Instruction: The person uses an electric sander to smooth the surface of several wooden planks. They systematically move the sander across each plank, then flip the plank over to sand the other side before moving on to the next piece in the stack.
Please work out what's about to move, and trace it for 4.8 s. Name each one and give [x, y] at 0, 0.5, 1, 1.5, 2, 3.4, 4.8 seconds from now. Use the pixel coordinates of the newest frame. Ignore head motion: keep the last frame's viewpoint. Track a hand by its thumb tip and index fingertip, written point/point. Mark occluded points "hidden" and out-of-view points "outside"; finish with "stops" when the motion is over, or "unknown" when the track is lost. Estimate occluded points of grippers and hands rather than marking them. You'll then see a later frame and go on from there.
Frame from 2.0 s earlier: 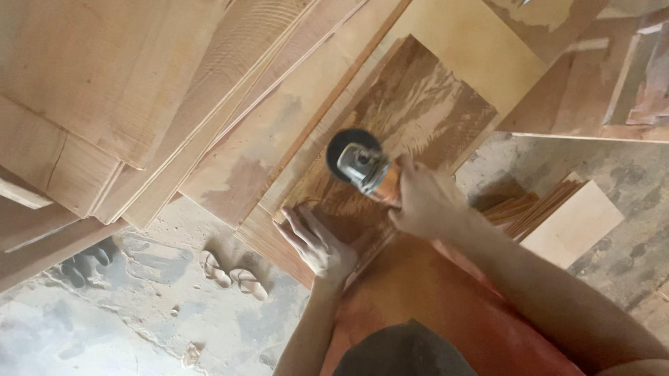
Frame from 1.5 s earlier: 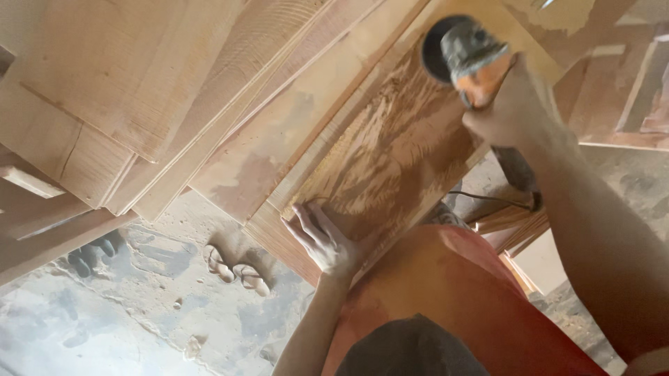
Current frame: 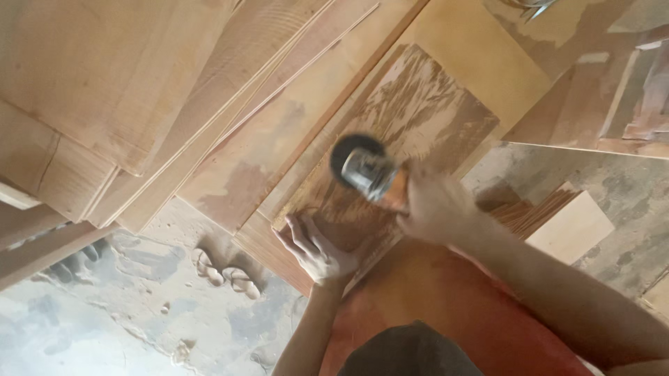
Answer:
orange and grey electric disc sander: [389, 187] [480, 87] [415, 140] [428, 122] [466, 100] [534, 231] [478, 156]
short wooden plank with dark patches: [387, 162] [383, 164] [381, 164] [378, 166] [376, 163] [383, 149] [381, 178]
left hand: [373, 233]/[303, 213] [372, 235]/[304, 215] [373, 235]/[300, 214] [370, 235]/[302, 216] [371, 237]/[299, 217] [358, 159]/[314, 144] [346, 205]/[307, 170]
right hand: [411, 213]/[412, 178] [467, 120]/[504, 71] [425, 169]/[433, 124] [433, 154]/[452, 105] [469, 142]/[492, 89] [511, 259]/[508, 226] [468, 187]/[506, 137]

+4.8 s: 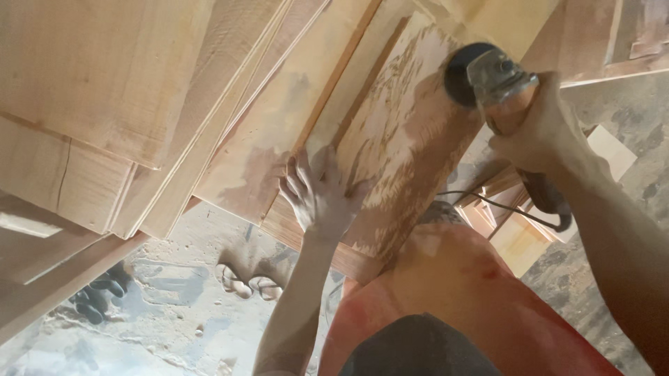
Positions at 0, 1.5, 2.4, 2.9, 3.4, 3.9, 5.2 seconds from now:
orange and grey electric disc sander: [509, 109] [470, 75] [487, 31] [443, 81] [427, 93] [474, 34] [466, 99]
short wooden plank with dark patches: [406, 146] [403, 139] [409, 133] [397, 142] [395, 146] [402, 136] [398, 142]
left hand: [371, 180]/[327, 148] [351, 182]/[328, 157] [350, 180]/[328, 157] [349, 180]/[331, 154] [348, 181]/[328, 155] [348, 181]/[331, 161] [359, 180]/[326, 154]
right hand: [501, 144]/[540, 83] [470, 115]/[491, 53] [477, 67]/[513, 4] [445, 111]/[463, 58] [433, 118]/[451, 60] [467, 63]/[501, 14] [463, 129]/[492, 78]

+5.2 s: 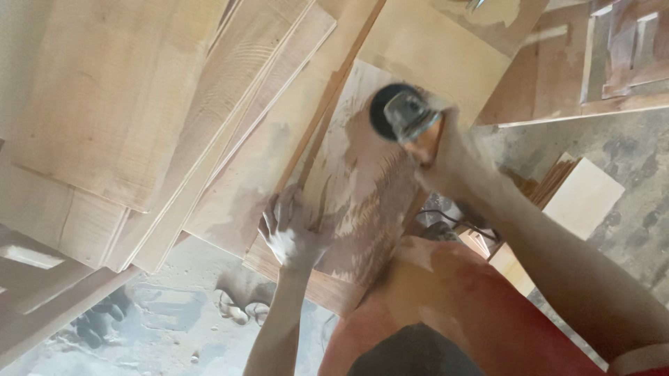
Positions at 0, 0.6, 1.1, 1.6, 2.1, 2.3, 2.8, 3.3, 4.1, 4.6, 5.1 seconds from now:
orange and grey electric disc sander: [423, 136] [455, 137] [445, 124] [474, 114] [434, 200] [452, 181] [485, 105] [465, 168] [443, 162] [455, 89] [444, 79]
short wooden plank with dark patches: [366, 175] [359, 170] [361, 170] [363, 168] [359, 167] [357, 160] [360, 160] [358, 158] [361, 157] [360, 160] [362, 162]
left hand: [332, 212]/[300, 189] [353, 229]/[291, 185] [353, 229]/[294, 189] [353, 231]/[293, 188] [351, 226]/[291, 187] [349, 226]/[290, 188] [351, 227]/[291, 188] [351, 224]/[290, 185] [352, 228]/[291, 188] stops
right hand: [423, 163]/[445, 117] [455, 169]/[479, 117] [441, 153]/[468, 108] [465, 143]/[500, 90] [437, 224]/[451, 176] [452, 210]/[466, 163] [468, 132]/[510, 83] [461, 193]/[484, 143] [452, 192]/[462, 146] [438, 111]/[473, 63] [438, 105]/[463, 53]

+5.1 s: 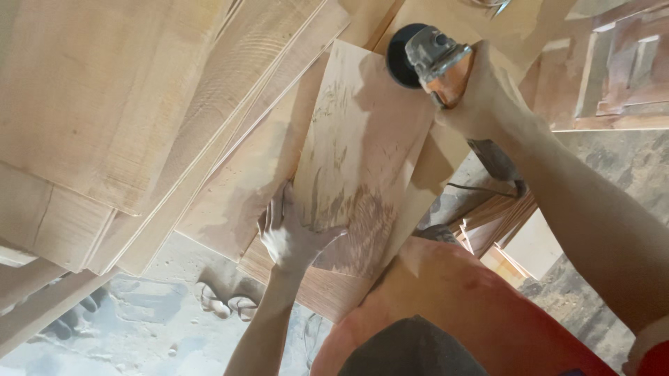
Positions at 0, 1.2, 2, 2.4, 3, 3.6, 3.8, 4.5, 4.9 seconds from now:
orange and grey electric disc sander: [450, 78] [407, 204] [438, 183] [528, 95] [525, 210] [548, 176] [553, 176] [603, 153] [548, 192]
short wooden plank with dark patches: [361, 159] [360, 146] [363, 144] [362, 150] [349, 148] [312, 219] [313, 213] [314, 183] [337, 178]
left hand: [348, 229]/[286, 182] [343, 224]/[286, 177] [344, 225]/[286, 177] [346, 224]/[290, 180] [335, 214]/[283, 204] [357, 267]/[344, 287] [365, 260]/[363, 268] [322, 206]/[281, 199] [284, 222]/[233, 217]
right hand: [442, 105]/[470, 53] [416, 228]/[411, 173] [444, 214]/[453, 167] [495, 125]/[547, 83] [507, 225]/[505, 219] [543, 194]/[526, 166] [547, 192]/[529, 166] [599, 150]/[586, 125] [543, 201]/[528, 177]

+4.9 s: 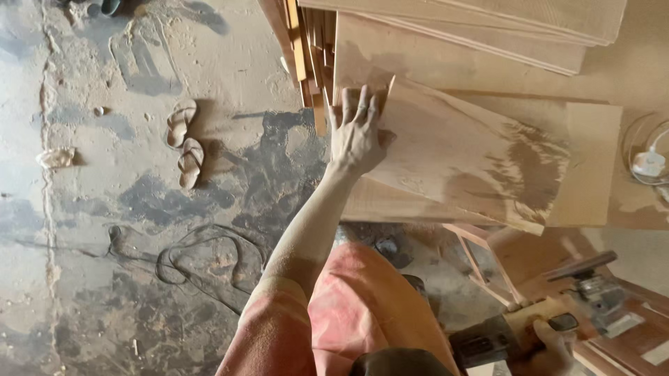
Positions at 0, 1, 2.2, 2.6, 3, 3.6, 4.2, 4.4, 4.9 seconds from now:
orange and grey electric disc sander: [549, 322] [519, 266] [407, 214] [456, 237] [399, 246] [435, 240] [467, 232] [398, 218] [467, 238]
short wooden plank with dark patches: [465, 155] [443, 170] [466, 150] [452, 150] [458, 160] [455, 164] [457, 158] stops
left hand: [391, 137]/[374, 91] [357, 143]/[349, 118] [391, 135]/[399, 88] [381, 121]/[411, 93] [391, 139]/[411, 108] [390, 131]/[405, 108] [391, 126]/[401, 108] [385, 125]/[403, 106] [385, 121]/[401, 107]
right hand: [542, 322]/[543, 301] [493, 286]/[498, 265] [389, 235]/[419, 214] [425, 245]/[458, 232] [387, 257]/[419, 248] [418, 247]/[447, 248] [444, 241]/[480, 237] [386, 236]/[414, 223] [440, 243]/[484, 240]

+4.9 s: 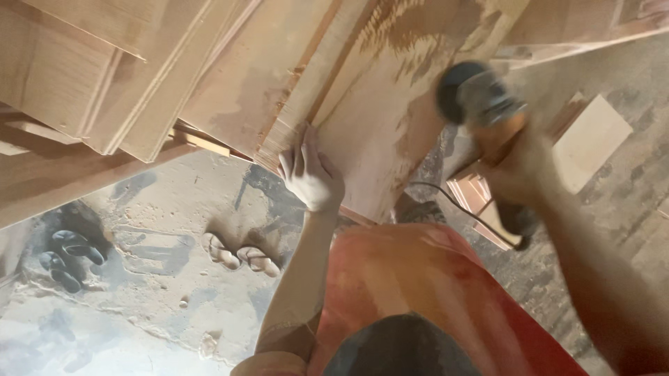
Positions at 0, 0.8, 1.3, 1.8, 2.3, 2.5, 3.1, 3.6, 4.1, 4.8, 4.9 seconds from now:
orange and grey electric disc sander: [498, 129] [507, 137] [551, 49] [467, 127] [538, 31] [489, 70] [503, 36] [442, 90] [492, 53] [470, 112] [489, 82]
short wooden plank with dark patches: [399, 86] [401, 87] [399, 88] [399, 82] [397, 89] [395, 89] [394, 89] [394, 82] [398, 82] [389, 81] [387, 79]
left hand: [317, 149]/[312, 124] [355, 145]/[307, 120] [358, 144]/[310, 117] [360, 140]/[311, 114] [359, 148]/[310, 121] [357, 146]/[308, 121] [356, 147]/[309, 123] [350, 146]/[304, 122] [348, 152]/[306, 120] stops
right hand: [481, 164]/[513, 110] [499, 167]/[525, 119] [534, 83]/[569, 34] [484, 157]/[484, 113] [518, 70]/[556, 13] [489, 108]/[508, 64] [496, 74]/[528, 8] [454, 120]/[462, 82] [499, 93]/[513, 37] [477, 150]/[481, 92] [503, 123]/[506, 73]

